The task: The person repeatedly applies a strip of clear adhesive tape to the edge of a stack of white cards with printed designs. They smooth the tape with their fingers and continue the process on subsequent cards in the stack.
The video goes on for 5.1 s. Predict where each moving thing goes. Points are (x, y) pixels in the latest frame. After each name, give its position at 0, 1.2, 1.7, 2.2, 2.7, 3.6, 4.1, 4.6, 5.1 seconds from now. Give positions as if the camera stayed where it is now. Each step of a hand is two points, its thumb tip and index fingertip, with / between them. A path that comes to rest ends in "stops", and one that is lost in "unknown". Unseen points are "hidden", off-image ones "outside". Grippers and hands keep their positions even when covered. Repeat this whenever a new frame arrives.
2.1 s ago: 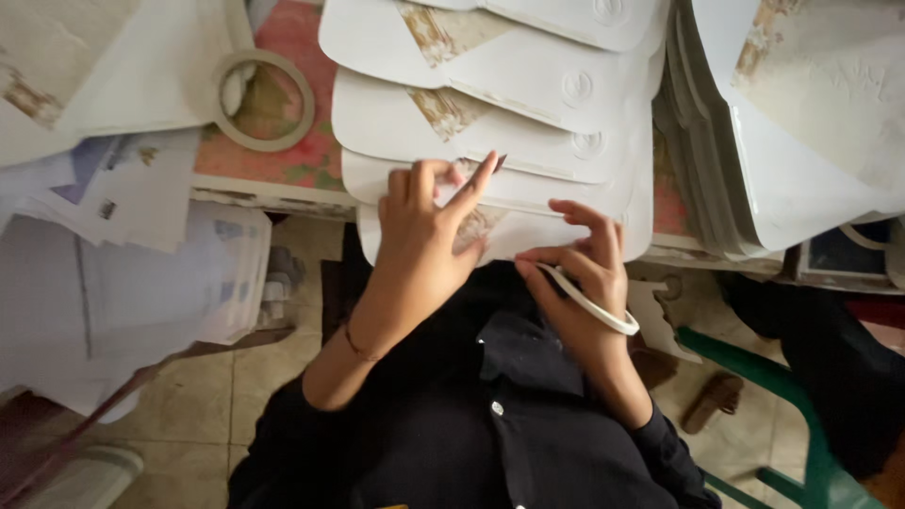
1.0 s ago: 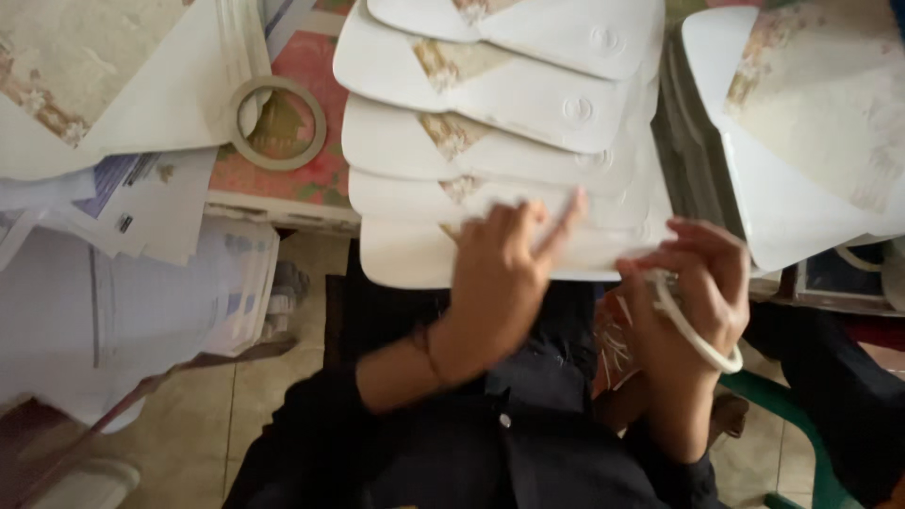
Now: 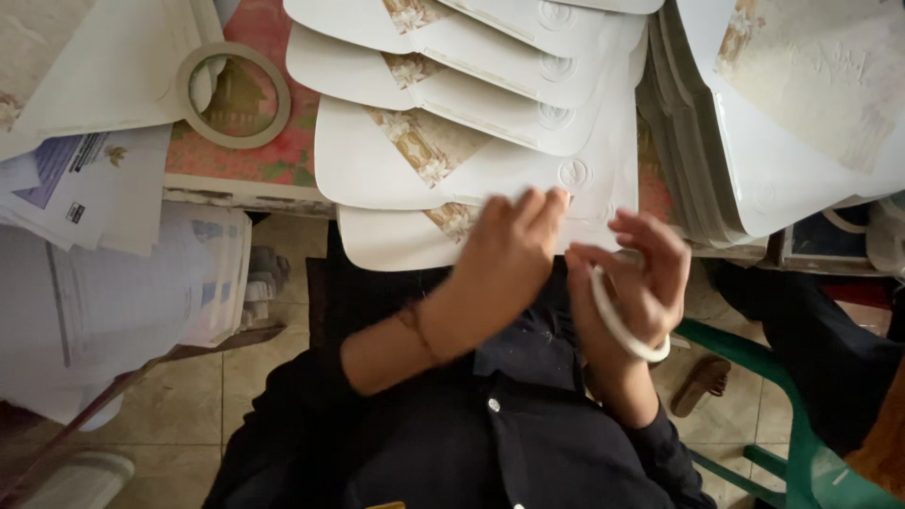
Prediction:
thin white tape roll: (628, 308) (659, 281) (652, 257) (629, 287) (567, 295) (661, 287) (651, 261) (626, 306) (568, 291)
small dark cutting blade: hidden hidden hidden hidden (467, 165) (540, 177) (517, 173) (493, 168) (468, 163)
white printed card: (438, 238) (517, 234) (509, 191) (460, 125) stops
white printed card: hidden hidden (515, 237) (515, 237) (487, 235) (534, 240) (523, 193) (455, 119) (455, 119)
white printed card: hidden hidden hidden hidden hidden hidden (514, 236) (514, 236) (484, 234)
left hand: (548, 219)/(557, 213) (526, 248)/(550, 159) (470, 185)/(530, 126) (558, 223)/(568, 206) (452, 243)/(462, 154) (542, 250)/(567, 171) (505, 191)/(534, 164) (565, 218)/(570, 201) (457, 243)/(465, 154)
right hand: (571, 246)/(582, 250) (592, 240)/(612, 239) (594, 205)/(592, 199) (568, 225)/(578, 227) (496, 257)/(497, 250) (597, 245)/(617, 245) (587, 209)/(597, 196) (566, 246)/(578, 247) (499, 255)/(501, 246)

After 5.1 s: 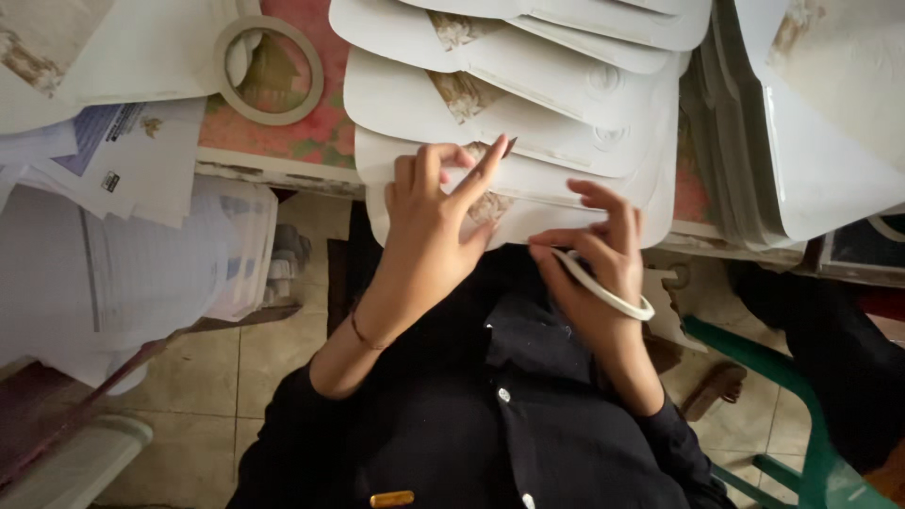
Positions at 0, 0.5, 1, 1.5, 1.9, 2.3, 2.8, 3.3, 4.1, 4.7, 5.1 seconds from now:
thin white tape roll: (602, 284) (618, 296) (700, 283) (692, 256) (664, 278) (632, 289) (604, 292) (700, 283) (680, 261) (616, 279) (589, 285)
white printed card: (516, 222) (523, 218) (582, 225) (586, 171) (538, 9) stops
white printed card: hidden hidden hidden (545, 226) (545, 226) (529, 224) (525, 219) (568, 225) (503, 168) (508, 103) (508, 103)
white printed card: hidden hidden hidden hidden hidden hidden hidden hidden (464, 225) (526, 218) (520, 212)
left hand: (488, 230)/(505, 138) (499, 240)/(513, 135) (577, 236)/(610, 146) (522, 157)/(584, 112) (582, 219)/(593, 203) (505, 208)/(543, 151) (504, 242)/(518, 140) (571, 238)/(604, 159) (568, 226)/(594, 203) (487, 207)/(514, 128) (496, 234)/(510, 127)
right hand: (532, 244)/(535, 235) (551, 236)/(559, 212) (625, 229)/(654, 233) (630, 199)/(640, 199) (610, 218)/(620, 216) (564, 242)/(570, 227) (538, 238)/(551, 248) (622, 237)/(653, 240) (622, 203)/(634, 206) (544, 238)/(548, 223) (519, 227)/(522, 219)

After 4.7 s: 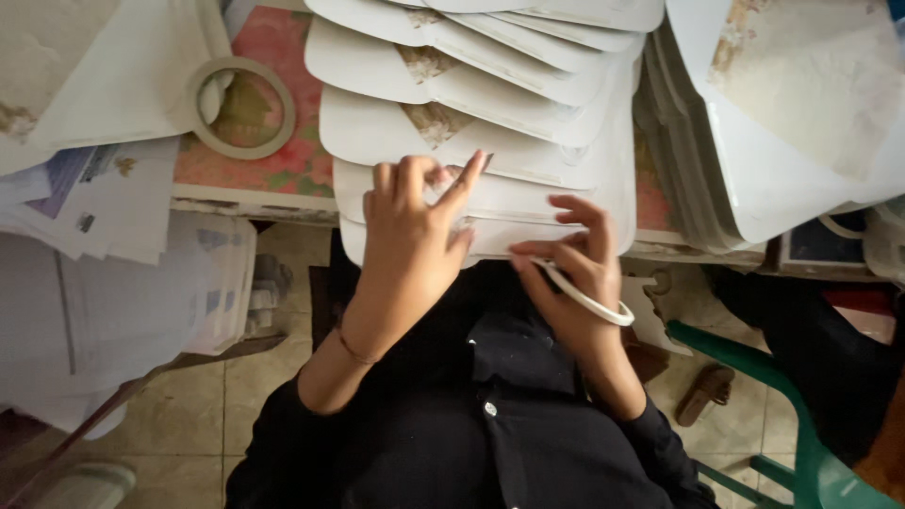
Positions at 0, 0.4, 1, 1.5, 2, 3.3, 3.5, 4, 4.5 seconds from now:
thin white tape roll: (584, 291) (559, 299) (659, 290) (648, 258) (632, 289) (658, 284) (653, 285) (652, 258) (624, 293)
white printed card: (495, 238) (488, 233) (539, 245) (502, 192) (459, 133) stops
white printed card: hidden hidden hidden (509, 239) (509, 239) (508, 237) (536, 240) (496, 192) (478, 183)
left hand: (459, 229)/(478, 154) (470, 254)/(473, 154) (543, 260)/(570, 179) (472, 180)/(520, 125) (567, 220)/(562, 220) (490, 247)/(507, 166) (540, 249)/(561, 175) (461, 164)/(517, 116) (549, 238)/(562, 222)
right hand: (514, 256)/(516, 242) (489, 246)/(491, 239) (592, 245)/(617, 247) (590, 212)/(598, 203) (572, 229)/(581, 230) (585, 239)/(609, 241) (581, 239)/(608, 242) (594, 209)/(602, 188) (572, 233)/(576, 232)

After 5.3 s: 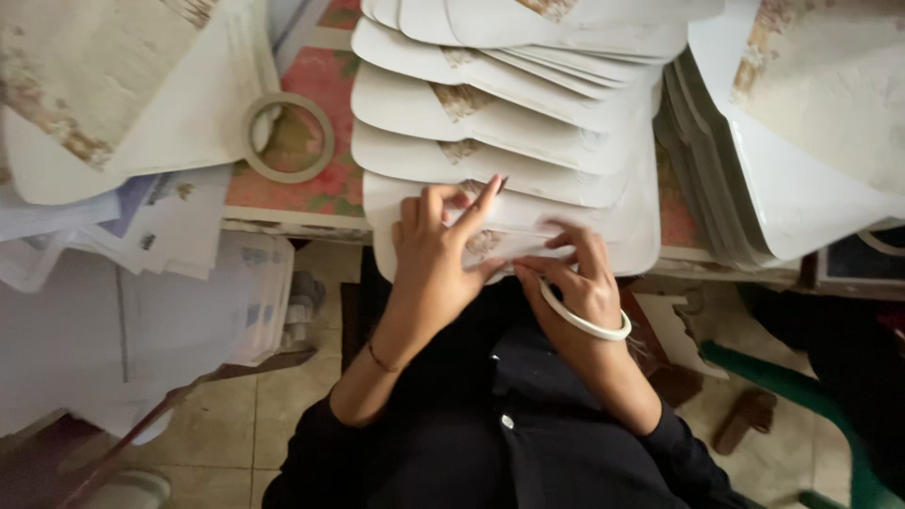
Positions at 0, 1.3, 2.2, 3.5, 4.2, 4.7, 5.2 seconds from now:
thin white tape roll: (584, 310) (681, 289) (583, 302) (678, 272) (672, 323) (582, 305) (630, 310)
white printed card: (516, 250) (495, 209) (495, 158) stops
white printed card: hidden (464, 263) (511, 251) (551, 211) (503, 212) stops
white printed card: hidden hidden hidden (536, 256) (536, 256) (508, 252) (523, 251)
left hand: (496, 268)/(499, 178) (559, 256)/(583, 232) (488, 267)/(493, 178) (519, 214)/(555, 188) (572, 248)/(593, 218) (483, 264)/(487, 174) (498, 272)/(497, 174)
right hand: (514, 265)/(518, 255) (613, 234)/(621, 233) (518, 268)/(523, 261) (609, 227)/(621, 212) (607, 262)/(617, 259) (511, 275)/(516, 269) (568, 261)/(577, 257)

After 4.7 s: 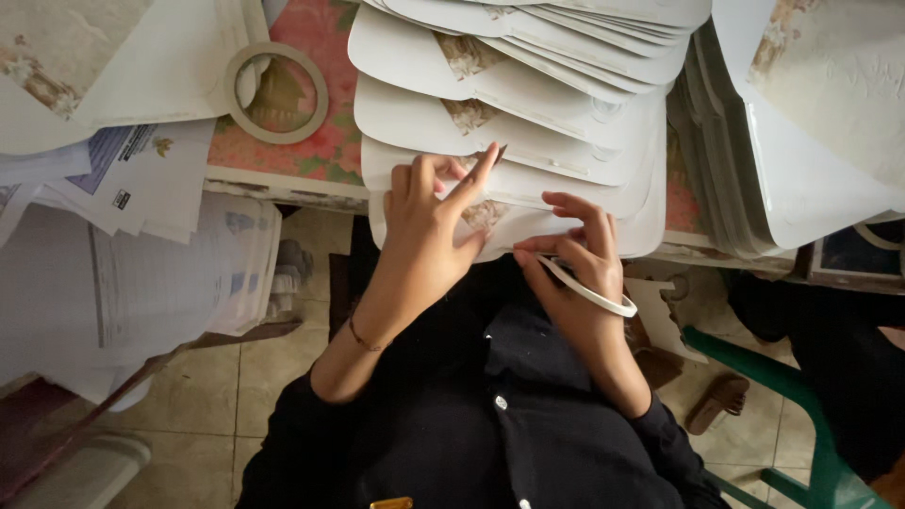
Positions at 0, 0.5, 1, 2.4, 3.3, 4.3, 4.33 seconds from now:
thin white tape roll: (585, 286) (634, 293) (681, 289) (657, 277) (655, 320) (607, 299) (626, 298)
white printed card: (512, 228) (525, 227) (563, 234) (503, 118) stops
white printed card: hidden hidden hidden (478, 230) (478, 230) (524, 229) (524, 228)
left hand: (484, 240)/(496, 144) (498, 248)/(505, 145) (563, 242)/(591, 159) (584, 215)/(589, 209) (564, 236)/(577, 239) (495, 248)/(506, 145) (495, 248)/(507, 146)
right hand: (514, 252)/(520, 246) (574, 239)/(583, 236) (615, 244)/(638, 243) (616, 209)/(625, 218) (600, 245)/(613, 250) (545, 246)/(560, 220) (560, 245)/(575, 225)

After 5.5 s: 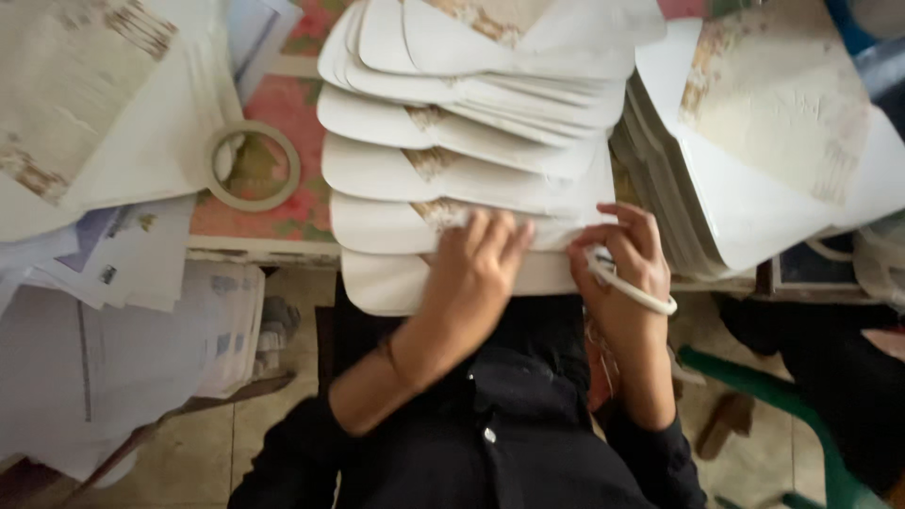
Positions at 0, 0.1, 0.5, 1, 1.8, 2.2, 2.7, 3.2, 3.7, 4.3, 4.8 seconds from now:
thin white tape roll: (631, 283) (628, 285) (614, 324) (622, 334) (559, 327) (575, 321) (559, 320) (626, 325) (647, 319) (634, 284) (617, 330)
white printed card: (460, 219) (458, 220) (450, 236) stops
white printed card: (417, 283) (417, 283) (417, 283) (417, 283) (464, 281) (472, 278) (473, 274) (489, 272) (533, 271) (463, 213) (462, 214)
left hand: (513, 242)/(532, 222) (524, 262)/(536, 241) (550, 271)/(550, 273) (511, 270)/(531, 253) (478, 271)/(464, 195) (461, 267)/(464, 194) (465, 276)/(457, 191) (475, 286)/(466, 180) (554, 300)/(567, 221) (515, 246)/(535, 230) (529, 257)/(559, 235)
right hand: (574, 246)/(584, 243) (573, 248)/(582, 246) (555, 274)/(561, 272) (562, 283)/(567, 276) (494, 301)/(497, 292) (513, 289)/(514, 281) (487, 292)/(492, 287) (556, 277)/(569, 268) (581, 276)/(604, 280) (578, 243)/(584, 239) (560, 278)/(567, 272)

